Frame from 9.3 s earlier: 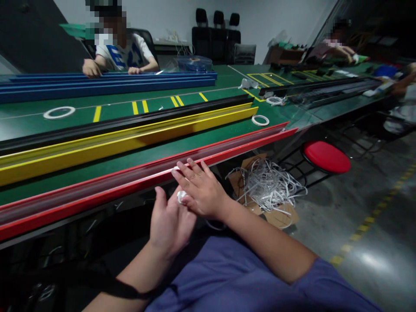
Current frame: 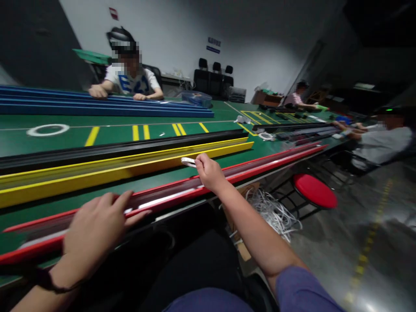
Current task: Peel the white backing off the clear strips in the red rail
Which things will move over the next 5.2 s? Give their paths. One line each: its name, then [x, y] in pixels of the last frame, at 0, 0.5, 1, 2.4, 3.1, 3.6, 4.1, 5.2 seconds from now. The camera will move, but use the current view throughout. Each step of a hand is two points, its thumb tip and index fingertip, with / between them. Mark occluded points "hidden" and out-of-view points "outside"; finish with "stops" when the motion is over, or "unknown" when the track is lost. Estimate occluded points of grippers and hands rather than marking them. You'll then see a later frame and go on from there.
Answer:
long red rail: [182, 193] [128, 200] stops
white tape roll: [190, 162] [113, 186] [84, 182] [91, 173] [101, 175] [102, 175] [101, 176] [98, 176]
left hand: [144, 206]/[137, 195] [41, 191]/[65, 189] [71, 185]/[85, 177] [81, 174]/[80, 176] [78, 180]/[73, 181] [58, 172]/[44, 188] [40, 168]/[47, 178] [28, 166]/[48, 180]
right hand: [196, 161]/[196, 163] [106, 182]/[111, 180] [86, 181]/[93, 179] [98, 173]/[100, 167] [95, 178]/[96, 174] [93, 180]/[91, 175] [91, 180]/[90, 176] [92, 180]/[89, 180]

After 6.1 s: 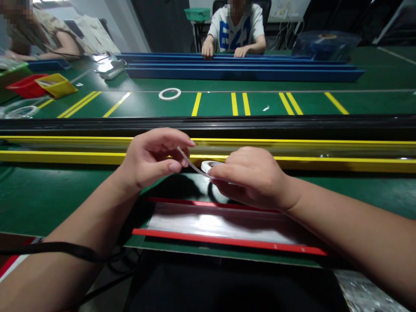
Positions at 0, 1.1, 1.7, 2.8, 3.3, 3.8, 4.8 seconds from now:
white tape roll: [216, 169] [218, 174] [217, 173] [220, 169] [220, 171] [221, 171] [215, 198]
left hand: [180, 170]/[193, 146] [193, 165]/[193, 159] [183, 158]/[180, 150] [194, 151]/[191, 151] [191, 155]/[190, 152] [189, 152]/[184, 153] [150, 201]/[146, 205]
right hand: [217, 183]/[217, 181] [216, 180]/[214, 178] [216, 178]/[209, 167] [217, 169]/[208, 164] [217, 171]/[209, 168] [215, 172]/[206, 166] [212, 203]/[186, 205]

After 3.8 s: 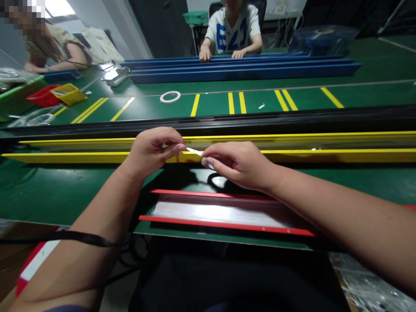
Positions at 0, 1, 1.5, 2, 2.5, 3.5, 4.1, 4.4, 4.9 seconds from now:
white tape roll: [214, 164] [209, 188] hidden hidden hidden hidden hidden hidden [205, 198]
left hand: [186, 148]/[183, 150] [153, 190]/[150, 195] [139, 200]/[137, 206] [127, 214]/[124, 231] [140, 205]/[136, 213] [159, 201]/[152, 199] [158, 209]/[154, 207] [139, 203]/[140, 199] [137, 200]/[135, 193]
right hand: [209, 164]/[202, 159] [206, 191]/[183, 193] [206, 196]/[183, 199] [205, 199]/[182, 198] [207, 200]/[180, 199] [203, 200]/[197, 200] [201, 213]/[191, 205] [202, 215]/[193, 211] [203, 231]/[190, 224]

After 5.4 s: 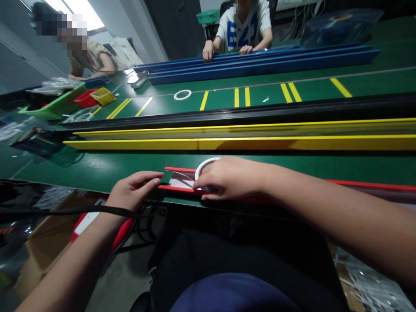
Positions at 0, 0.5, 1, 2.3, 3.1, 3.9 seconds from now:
white tape roll: [209, 172] [203, 172] [209, 170] [215, 167] [218, 165] [218, 164]
left hand: [160, 181]/[160, 177] [172, 177]/[178, 176] [160, 182]/[158, 181] [171, 174]/[167, 172] [173, 173]/[173, 171] [176, 174]/[177, 173]
right hand: [205, 197]/[199, 193] [203, 184]/[194, 183] [207, 189]/[203, 190] [209, 186]/[205, 185] [211, 181]/[205, 181] [213, 182]/[212, 184]

